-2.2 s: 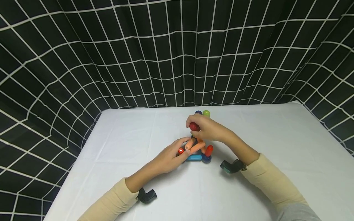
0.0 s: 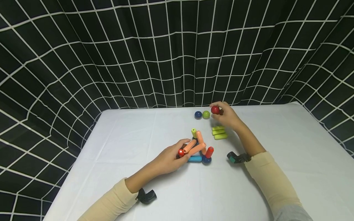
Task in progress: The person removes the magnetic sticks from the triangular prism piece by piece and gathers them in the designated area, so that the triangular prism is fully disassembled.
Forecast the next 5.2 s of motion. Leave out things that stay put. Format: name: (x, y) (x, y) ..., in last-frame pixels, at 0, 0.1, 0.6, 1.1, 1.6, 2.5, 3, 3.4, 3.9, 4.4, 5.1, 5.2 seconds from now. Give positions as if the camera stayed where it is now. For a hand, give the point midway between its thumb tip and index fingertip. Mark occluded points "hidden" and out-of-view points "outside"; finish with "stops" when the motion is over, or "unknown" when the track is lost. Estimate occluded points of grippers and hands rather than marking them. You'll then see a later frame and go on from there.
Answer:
short red magnetic stick: (181, 153) (181, 153) (181, 153) (181, 153) (181, 153) (181, 153) (181, 153) (181, 153) (182, 156) (184, 159) (190, 147) (195, 142)
blue triangle of magnetic sticks and balls: (196, 156) (196, 156) (195, 156) (195, 156) (195, 156) (196, 156) (196, 156) (195, 158) (187, 158) (179, 158) (194, 159) (195, 158)
left hand: (194, 148) (194, 149) (194, 149) (194, 149) (195, 149) (193, 151) (193, 151) (192, 152) (190, 159) (191, 153) stops
right hand: (215, 111) (217, 110) (219, 112) (219, 114) (218, 114) (218, 112) (208, 124) (199, 145) (184, 159) (190, 159) (190, 152) (195, 147)

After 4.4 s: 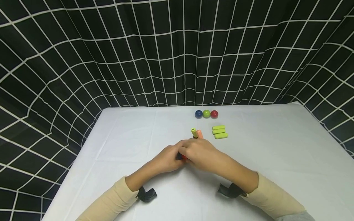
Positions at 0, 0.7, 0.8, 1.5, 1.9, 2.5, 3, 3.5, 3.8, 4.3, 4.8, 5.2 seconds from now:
short red magnetic stick: (185, 158) (190, 146) (196, 141) (219, 132) (223, 141) stops
short red magnetic stick: (210, 152) (210, 152) (210, 152) (210, 152) (210, 152) (210, 152) (210, 152) (217, 152) (217, 154) (221, 150) (222, 147) (222, 144)
blue triangle of magnetic sticks and balls: (180, 157) (194, 158) (195, 157) (195, 153) stops
right hand: (191, 157) (191, 151) (196, 146) (218, 134) (227, 143) (228, 142) (218, 143) (219, 156) (215, 159) (220, 154) (228, 148) (227, 145)

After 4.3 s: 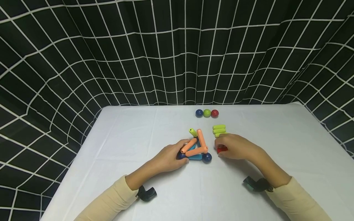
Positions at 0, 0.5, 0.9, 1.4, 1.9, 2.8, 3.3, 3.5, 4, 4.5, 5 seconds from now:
long orange magnetic stick: (202, 139) (202, 139) (202, 139) (202, 139) (206, 140) (218, 159) (218, 159) (218, 157) (229, 148) (247, 136) (242, 128)
right hand: (221, 153) (228, 147) (228, 145) (208, 134) (208, 136) (218, 163) (216, 163) (217, 161) (228, 151) (245, 138) (243, 129)

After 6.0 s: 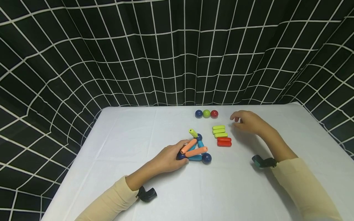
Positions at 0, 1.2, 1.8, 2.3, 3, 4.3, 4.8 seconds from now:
long orange magnetic stick: (196, 152) (193, 155) (202, 153) (208, 149) (228, 134) (246, 130) (243, 128)
right hand: (234, 123) (193, 161) (201, 159) (210, 152) (228, 136) (249, 131) (247, 129)

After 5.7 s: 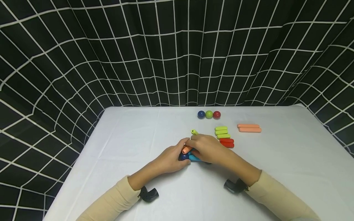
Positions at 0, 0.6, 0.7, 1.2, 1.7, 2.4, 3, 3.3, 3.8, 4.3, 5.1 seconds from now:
long orange magnetic stick: (188, 149) (203, 141) (206, 138) (208, 139) (202, 141) (218, 132) (236, 129) (246, 131) (248, 134) (246, 133) (245, 132)
short lime green magnetic stick: (195, 132) (199, 134) (199, 134) (205, 137) stops
right hand: (193, 150) (202, 142) (205, 140) (207, 143) (203, 142) (216, 132) (235, 131) (244, 132) (248, 136) (247, 134) (244, 133)

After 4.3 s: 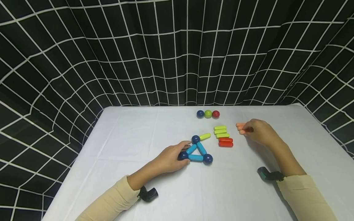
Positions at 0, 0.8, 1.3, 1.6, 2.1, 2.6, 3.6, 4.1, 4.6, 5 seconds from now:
short lime green magnetic stick: (205, 137) (205, 137) (204, 137) (203, 137) (203, 135) (204, 135) (218, 121) stops
right hand: (246, 133) (243, 132) (208, 137) (203, 138) (202, 136) (208, 136) (222, 122) (224, 124) (222, 120) (209, 139)

